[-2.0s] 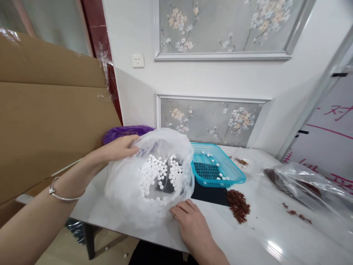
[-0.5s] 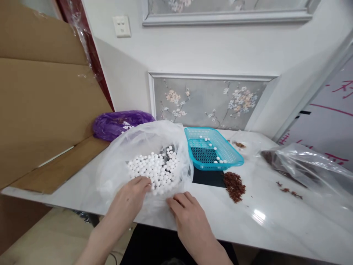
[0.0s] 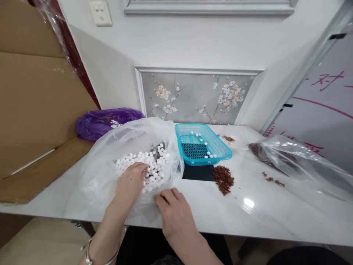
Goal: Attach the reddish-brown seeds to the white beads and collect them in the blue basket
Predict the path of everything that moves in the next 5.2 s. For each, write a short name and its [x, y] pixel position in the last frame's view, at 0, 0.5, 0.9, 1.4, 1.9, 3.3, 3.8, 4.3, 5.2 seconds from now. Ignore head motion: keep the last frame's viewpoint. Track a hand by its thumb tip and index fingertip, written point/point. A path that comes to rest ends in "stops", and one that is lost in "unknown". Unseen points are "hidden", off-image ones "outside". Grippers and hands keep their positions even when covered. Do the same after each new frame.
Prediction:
white bead: hidden [178, 156] [181, 158] [191, 170] [204, 186] [188, 188] [189, 189] [191, 193] [192, 195]
reddish-brown seed: hidden hidden hidden hidden hidden [233, 185] [218, 190] [196, 196] [194, 196]
left hand: [144, 171]/[150, 168] [164, 162]/[171, 158] [178, 157]/[184, 150] [186, 169]/[187, 170] [195, 190]/[197, 192] [189, 184]/[191, 190] [190, 187]/[191, 187] [190, 191]/[191, 191] [189, 194]/[191, 194]
right hand: [162, 208]/[154, 200] [161, 209]/[154, 202] [158, 209]/[153, 200] [210, 183]/[199, 172] [213, 184]/[206, 178] [238, 186]/[236, 188] [247, 193]/[249, 202] [200, 195]/[200, 203] [198, 197]/[198, 205]

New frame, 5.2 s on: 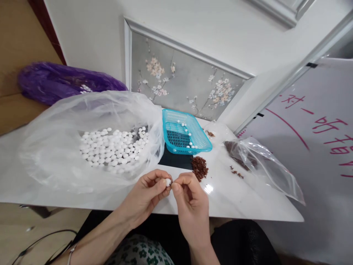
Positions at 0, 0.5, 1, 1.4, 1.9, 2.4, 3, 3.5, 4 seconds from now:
white bead: [168, 182] [168, 182] [170, 183] [171, 187] [172, 188] [172, 186] hidden hidden hidden
left hand: [167, 181]/[168, 181] [169, 182]/[167, 181] [170, 182]/[168, 176] [173, 186]/[169, 176] [175, 188]/[170, 179] [173, 185]/[172, 178] [130, 158]/[137, 157] [149, 158]/[151, 151] [175, 176]/[176, 180]
right hand: [176, 184]/[175, 192] [174, 183]/[174, 191] [175, 187]/[166, 179] [174, 191]/[163, 185] [176, 191]/[164, 186] [178, 189]/[168, 182] [210, 152]/[203, 148] [211, 175]/[205, 174] [203, 178]/[202, 181]

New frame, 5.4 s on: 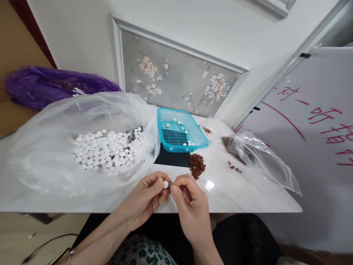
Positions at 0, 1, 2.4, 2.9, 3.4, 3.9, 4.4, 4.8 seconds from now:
white bead: [165, 184] [169, 186] [171, 189] [193, 139] hidden hidden hidden hidden
left hand: [165, 180]/[168, 184] [170, 182]/[168, 173] [174, 188]/[170, 176] [148, 168]/[153, 160] [123, 158]/[127, 158] [175, 179]/[176, 178] [170, 175]/[172, 182] [169, 176]/[169, 184]
right hand: [174, 186]/[173, 193] [173, 189]/[162, 183] [174, 192]/[163, 187] [195, 144]/[193, 138] [214, 164]/[209, 164] [209, 167]/[205, 168] [177, 180]/[176, 185] [177, 182]/[176, 190]

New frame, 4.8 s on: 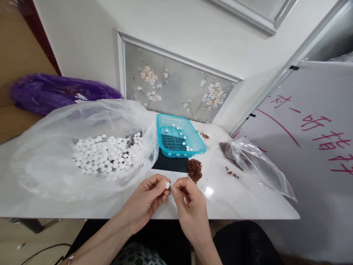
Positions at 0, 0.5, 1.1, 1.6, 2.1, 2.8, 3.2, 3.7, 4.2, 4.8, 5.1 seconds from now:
white bead: [167, 185] [168, 187] [169, 182] [169, 188] [171, 191] [171, 189] [189, 151] hidden hidden hidden hidden
reddish-brown seed: hidden hidden hidden hidden hidden hidden hidden hidden hidden [186, 175] [176, 189]
left hand: [167, 181]/[167, 189] [169, 185]/[169, 190] [169, 183]/[169, 187] [170, 186]/[168, 180] [172, 189]/[169, 182] [172, 185]/[169, 183] [164, 182]/[167, 180] [123, 168]/[130, 167] [124, 161]/[129, 163] [171, 186]/[173, 183] [168, 185]/[170, 181]
right hand: [175, 187]/[175, 195] [175, 188]/[174, 196] [173, 184]/[172, 190] [173, 193]/[162, 182] [173, 193]/[163, 187] [173, 193]/[164, 185] [187, 154]/[186, 152] [194, 162]/[188, 163] [188, 167]/[183, 170] [191, 173]/[189, 171] [180, 191]/[180, 191]

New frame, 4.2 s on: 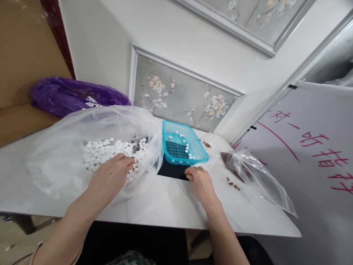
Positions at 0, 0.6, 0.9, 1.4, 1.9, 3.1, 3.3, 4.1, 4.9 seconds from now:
white bead: hidden [175, 193] [173, 190] [171, 190] [172, 193] [174, 193] [176, 197] [175, 196] [181, 184]
reddish-brown seed: hidden [190, 182] [180, 195] [177, 195] [176, 195] [176, 196] hidden hidden [181, 187]
left hand: [131, 164]/[135, 166] [176, 192]/[178, 189] [172, 190]/[175, 187] [172, 187]/[173, 193] [172, 190]/[173, 195] [173, 191]/[172, 183] [175, 195]/[172, 184] [176, 195]/[172, 189] [174, 194]/[176, 193]
right hand: [191, 174]/[185, 177] [195, 181]/[192, 179] [184, 198]/[184, 197] [181, 195]/[179, 202] [179, 198]/[179, 207] [179, 198]/[169, 189] [178, 201]/[168, 194] [179, 198]/[168, 196] [185, 184]/[180, 182]

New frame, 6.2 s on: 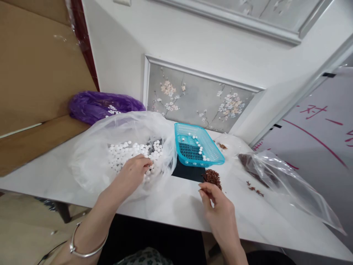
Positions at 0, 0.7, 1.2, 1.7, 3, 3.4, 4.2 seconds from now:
white bead: hidden [161, 165] [185, 193] [184, 193] [186, 193] [188, 197] [190, 198]
reddish-brown seed: [199, 190] [193, 194] [191, 198] [187, 196] [188, 192] hidden hidden
left hand: [147, 167]/[153, 172] [162, 168]/[162, 168] [184, 187]/[188, 193] [183, 188]/[184, 198] [186, 192]/[186, 195] [188, 197]/[184, 189] [191, 199]/[186, 192]
right hand: [203, 191]/[200, 190] [196, 193]/[193, 195] [196, 196]/[193, 203] [193, 199]/[190, 205] [191, 195]/[187, 192] [190, 200]/[180, 195] [192, 203]/[182, 197]

